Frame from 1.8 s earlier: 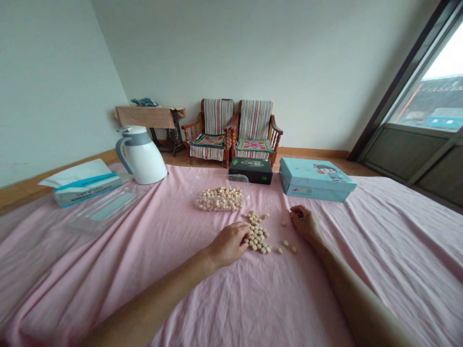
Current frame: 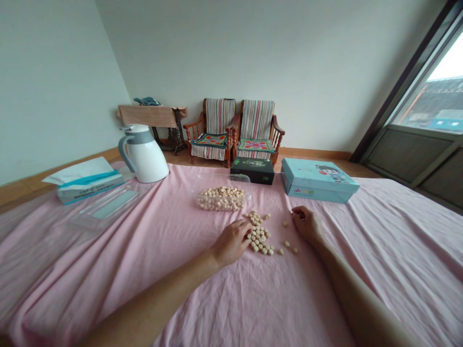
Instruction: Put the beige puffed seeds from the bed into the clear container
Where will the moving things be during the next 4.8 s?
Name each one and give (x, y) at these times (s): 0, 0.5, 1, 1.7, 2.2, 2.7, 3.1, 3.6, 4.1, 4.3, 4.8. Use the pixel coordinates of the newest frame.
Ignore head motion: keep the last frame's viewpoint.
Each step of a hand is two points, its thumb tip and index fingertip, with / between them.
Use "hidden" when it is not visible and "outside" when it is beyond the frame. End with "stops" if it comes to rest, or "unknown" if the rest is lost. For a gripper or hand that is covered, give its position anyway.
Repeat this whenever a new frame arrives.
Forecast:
left hand: (247, 239)/(252, 239) (250, 227)/(255, 228) (248, 222)/(251, 233) (249, 232)/(254, 232) (240, 204)/(243, 203) (250, 218)/(256, 222) (246, 218)/(251, 220) (254, 221)/(259, 224) (245, 204)/(248, 204) (239, 196)/(243, 193) (258, 253)/(258, 249)

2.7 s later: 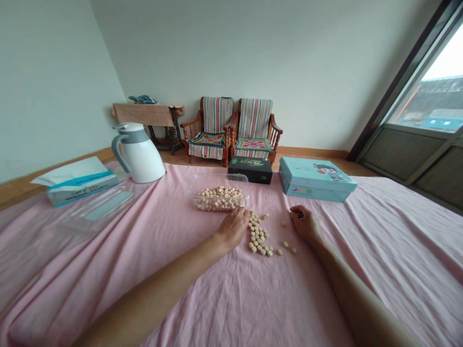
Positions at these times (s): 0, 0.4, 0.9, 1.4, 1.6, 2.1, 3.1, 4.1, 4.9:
left hand: (248, 219)/(254, 223) (244, 219)/(249, 220) (252, 222)/(257, 225) (243, 204)/(246, 205) (237, 197)/(241, 193) (256, 254)/(256, 250) (246, 250)/(251, 253) (247, 223)/(252, 224) (250, 219)/(261, 214)

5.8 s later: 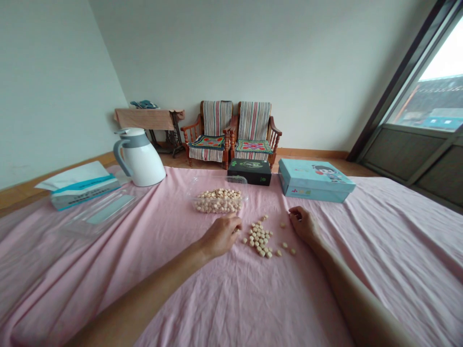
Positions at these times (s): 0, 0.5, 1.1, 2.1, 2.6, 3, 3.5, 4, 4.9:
left hand: (236, 228)/(241, 231) (245, 236)/(247, 238) (238, 201)/(242, 198) (251, 252)/(253, 229) (243, 245)/(248, 232) (244, 241)/(246, 240) (229, 200)/(232, 188) (240, 227)/(244, 228) (241, 230)/(245, 234)
right hand: (292, 215)/(289, 212) (293, 215)/(289, 212) (293, 214)/(289, 212) (286, 251)/(281, 240) (265, 225)/(261, 222) (281, 215)/(277, 214) stops

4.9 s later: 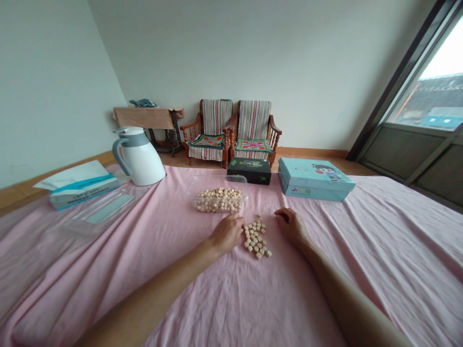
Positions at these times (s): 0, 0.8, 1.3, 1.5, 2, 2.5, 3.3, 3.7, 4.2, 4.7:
left hand: (240, 230)/(245, 233) (244, 234)/(250, 232) (230, 199)/(234, 193) (245, 235)/(248, 237) (232, 212)/(237, 210) (250, 251)/(254, 251) (243, 223)/(244, 224) (243, 232)/(244, 232) (248, 229)/(253, 230) (232, 207)/(238, 204)

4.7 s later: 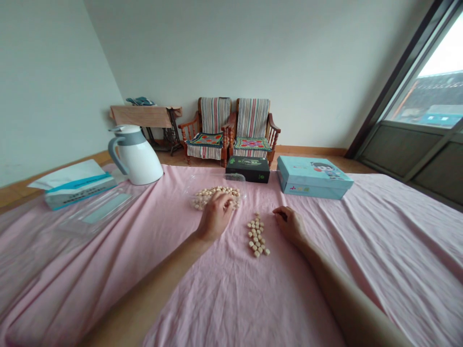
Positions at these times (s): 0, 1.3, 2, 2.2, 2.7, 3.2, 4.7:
left hand: (229, 206)/(235, 203) (245, 219)/(248, 218) (225, 193)/(227, 181) (248, 232)/(251, 232) (239, 219)/(243, 219) (246, 231)/(252, 227) (244, 219)/(252, 220)
right hand: (278, 217)/(273, 214) (278, 216)/(273, 214) (278, 216)/(273, 214) (278, 216)/(273, 215) (278, 216)/(273, 214) (268, 219)/(260, 209) (272, 218)/(268, 215)

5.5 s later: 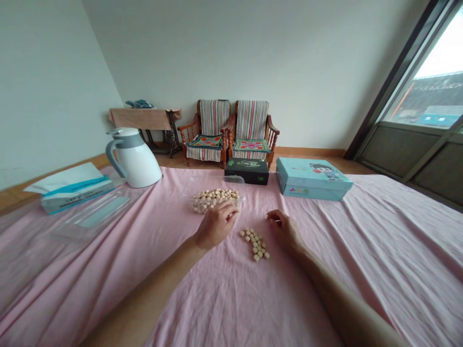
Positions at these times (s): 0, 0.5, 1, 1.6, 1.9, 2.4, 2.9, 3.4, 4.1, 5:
left hand: (234, 215)/(239, 213) (234, 215)/(235, 212) (244, 234)/(253, 234) (238, 220)/(243, 218) (250, 244)/(250, 243) (230, 207)/(229, 197) (248, 239)/(255, 236) (229, 204)/(231, 195) (238, 212)/(242, 205) (203, 214)/(208, 208)

